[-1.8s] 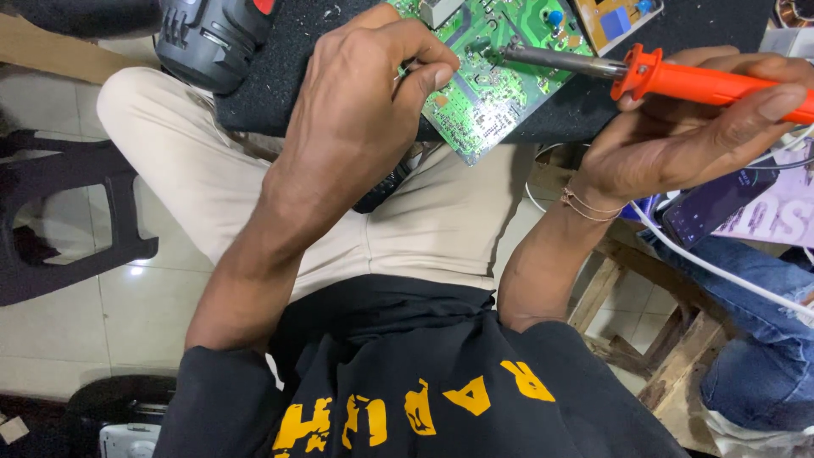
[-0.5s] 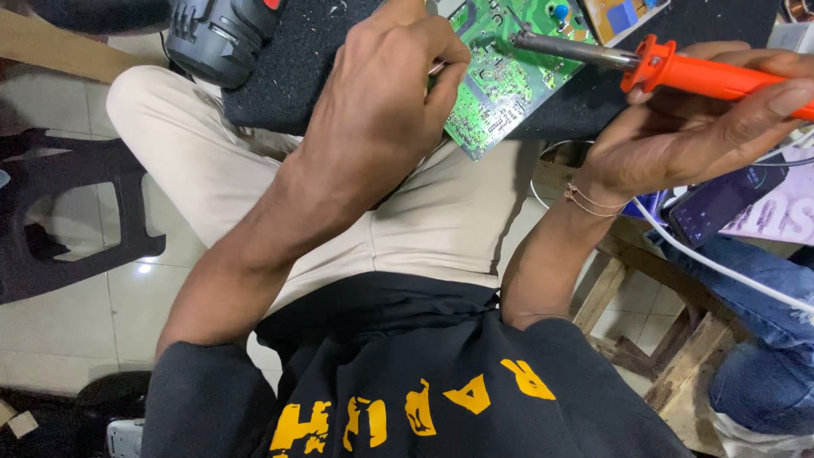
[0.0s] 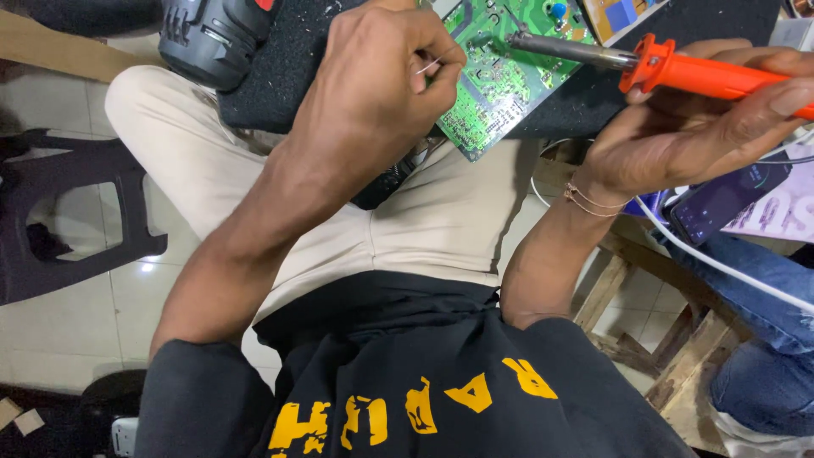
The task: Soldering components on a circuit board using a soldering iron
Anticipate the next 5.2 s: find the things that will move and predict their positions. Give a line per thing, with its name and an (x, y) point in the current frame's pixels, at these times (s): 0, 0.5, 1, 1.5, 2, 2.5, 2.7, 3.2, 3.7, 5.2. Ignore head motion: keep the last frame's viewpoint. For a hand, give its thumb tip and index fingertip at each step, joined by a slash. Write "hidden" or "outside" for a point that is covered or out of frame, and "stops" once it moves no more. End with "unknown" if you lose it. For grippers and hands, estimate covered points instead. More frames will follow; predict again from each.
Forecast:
orange-handled soldering iron: (663, 67) (662, 67) (660, 71) (667, 67) (668, 67) (671, 66) (676, 62) (676, 68) (666, 81) (624, 84)
thin solder wire: (429, 67) (427, 75) (431, 92) hidden hidden hidden hidden hidden hidden hidden
left hand: (432, 73)/(452, 79) (450, 65)/(456, 79) (460, 72)/(466, 73) (464, 73)/(465, 74) (450, 66)/(459, 52) (412, 144)/(416, 81) (397, 193)/(428, 112) (425, 185)/(428, 159) (442, 133)/(438, 103) (428, 100)/(410, 134)
right hand: (780, 99)/(760, 62) (783, 100)/(767, 58) (787, 99)/(758, 61) (798, 98)/(768, 61) (806, 90)/(768, 58) (799, 94)/(765, 60) (802, 93)/(767, 57) (809, 94)/(761, 66) (795, 99)/(755, 85) (760, 89)/(733, 63)

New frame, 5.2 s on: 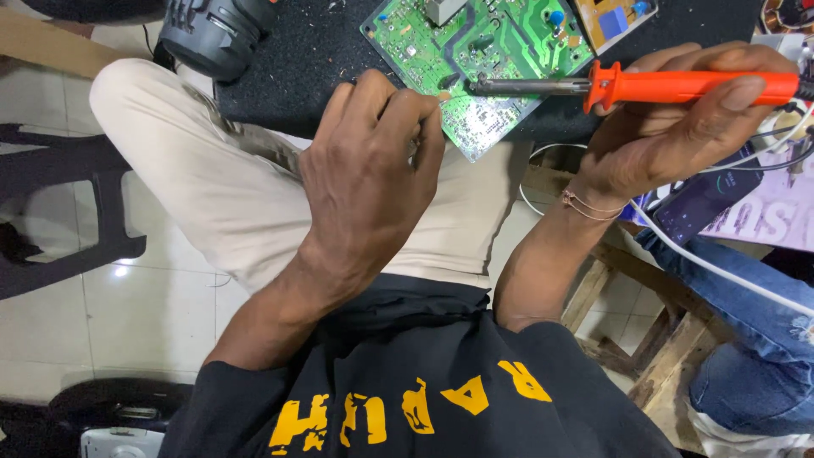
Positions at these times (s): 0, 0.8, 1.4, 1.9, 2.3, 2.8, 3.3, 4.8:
orange-handled soldering iron: (619, 87) (609, 88) (605, 87) (604, 87) (603, 87) (602, 88) stops
left hand: (434, 96)/(415, 129) (425, 93)/(412, 129) (430, 94)/(410, 125) (400, 103)/(409, 115) (417, 92)/(415, 115) (429, 97)/(419, 117) (433, 97)/(418, 126) (423, 100)/(419, 105)
right hand: (746, 92)/(720, 69) (734, 89)/(710, 69) (729, 92)/(709, 66) (728, 89)/(704, 68) (730, 85)/(709, 69) (725, 88)/(704, 65) (718, 89)/(694, 66) (717, 86)/(693, 64)

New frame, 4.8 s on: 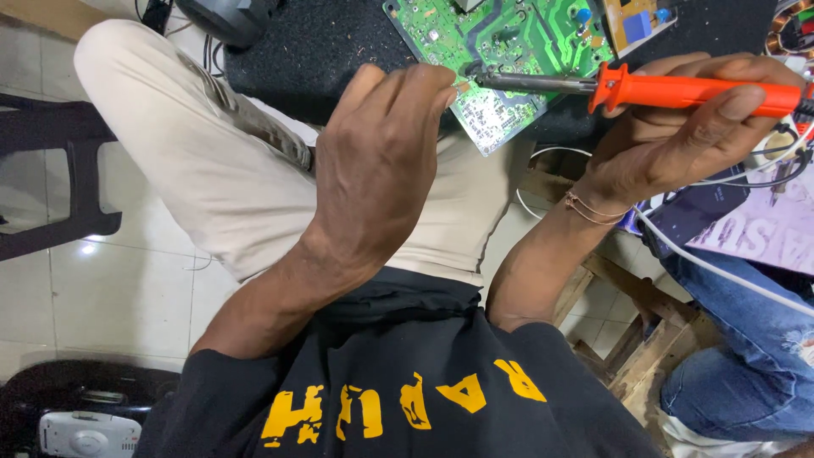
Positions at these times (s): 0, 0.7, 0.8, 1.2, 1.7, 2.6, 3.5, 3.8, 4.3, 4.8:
left hand: (453, 85)/(447, 91) (457, 82)/(440, 89) (455, 79)/(440, 91) (451, 76)/(438, 90) (453, 75)/(445, 80) (438, 73)/(451, 47) (445, 74)/(447, 73) (453, 74)/(452, 73) (455, 72)/(450, 85) (458, 86)/(452, 100)

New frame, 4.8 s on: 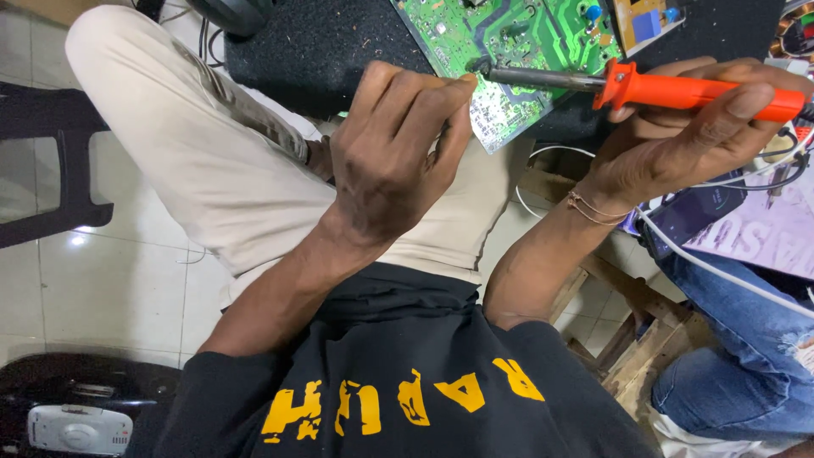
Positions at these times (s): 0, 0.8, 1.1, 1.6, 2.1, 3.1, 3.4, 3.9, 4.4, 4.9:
left hand: (468, 82)/(461, 96) (472, 74)/(466, 84) (472, 74)/(465, 90) (475, 74)/(467, 89) (473, 73)/(470, 84) (480, 66)/(471, 86) (478, 63)/(467, 89) (461, 77)/(467, 55) (464, 74)/(461, 75) (464, 76)/(464, 76)
right hand: (752, 95)/(724, 84) (754, 88)/(711, 94) (752, 84)/(713, 96) (754, 86)/(714, 96) (753, 87)/(709, 97) (754, 84)/(712, 97) (759, 85)/(713, 98) (751, 90)/(705, 97) (750, 87)/(695, 99) (754, 83)/(706, 94)

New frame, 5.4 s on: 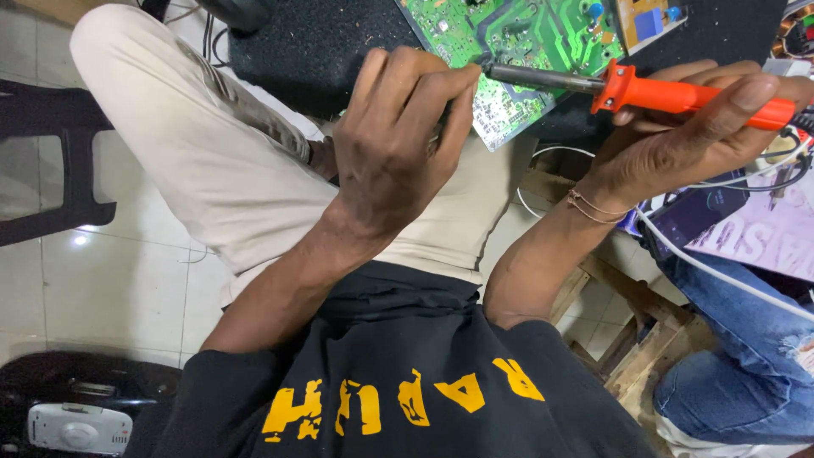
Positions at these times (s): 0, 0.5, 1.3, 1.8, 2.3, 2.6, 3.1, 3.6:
left hand: (471, 69)/(468, 72) (475, 65)/(467, 76) (473, 73)/(474, 63) (461, 75)/(467, 67) (469, 71)/(475, 63) (472, 71)/(473, 61) (477, 63)/(486, 59) (464, 76)/(472, 69)
right hand: (759, 82)/(704, 99) (758, 86)/(706, 99) (766, 90)/(704, 101) (772, 92)/(705, 102) stops

